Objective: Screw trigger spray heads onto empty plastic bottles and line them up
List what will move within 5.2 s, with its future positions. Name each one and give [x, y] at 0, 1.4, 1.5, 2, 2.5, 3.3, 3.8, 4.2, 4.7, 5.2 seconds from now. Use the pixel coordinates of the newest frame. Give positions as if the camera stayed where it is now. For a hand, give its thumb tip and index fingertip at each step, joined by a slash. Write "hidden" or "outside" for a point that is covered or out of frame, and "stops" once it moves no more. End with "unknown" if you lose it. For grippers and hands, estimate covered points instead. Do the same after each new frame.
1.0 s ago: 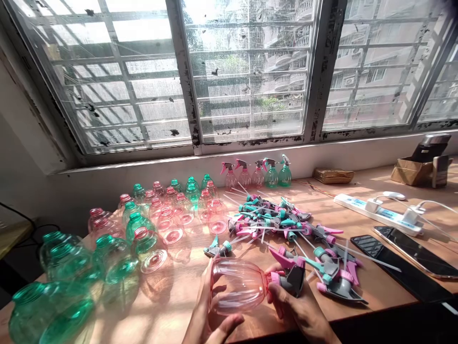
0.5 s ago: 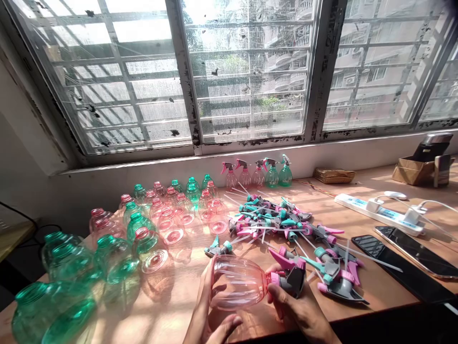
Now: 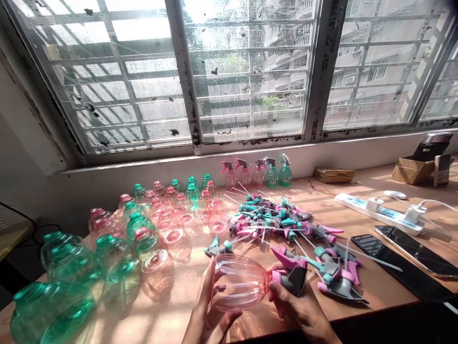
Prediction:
left hand: [229, 307]/[214, 262] [235, 313]/[211, 259] [233, 310]/[211, 261] [237, 317]/[212, 259] [239, 321]/[210, 259] [235, 308]/[213, 259] [236, 311]/[215, 260] [230, 297]/[210, 260] [238, 305]/[218, 262] unknown
right hand: [270, 280]/[268, 279] [269, 281]/[267, 283] [269, 281]/[267, 283] [271, 282]/[267, 279] [269, 281]/[267, 279] [270, 280]/[267, 278] [269, 280]/[266, 280] [271, 279]/[269, 277] [277, 276]/[273, 273] [275, 276]/[273, 271]

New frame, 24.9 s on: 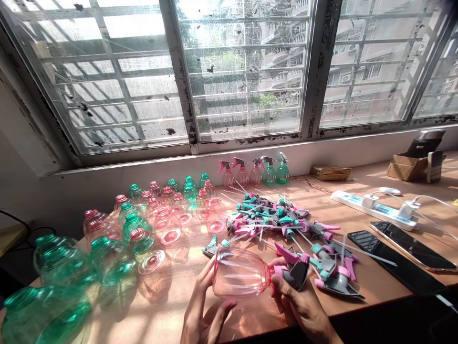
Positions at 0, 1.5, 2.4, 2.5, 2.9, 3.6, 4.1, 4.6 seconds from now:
right hand: [274, 273]/[268, 262] [270, 277]/[266, 273] [270, 279]/[266, 272] [270, 279]/[266, 272] [271, 281]/[266, 276] [270, 281]/[266, 278] stops

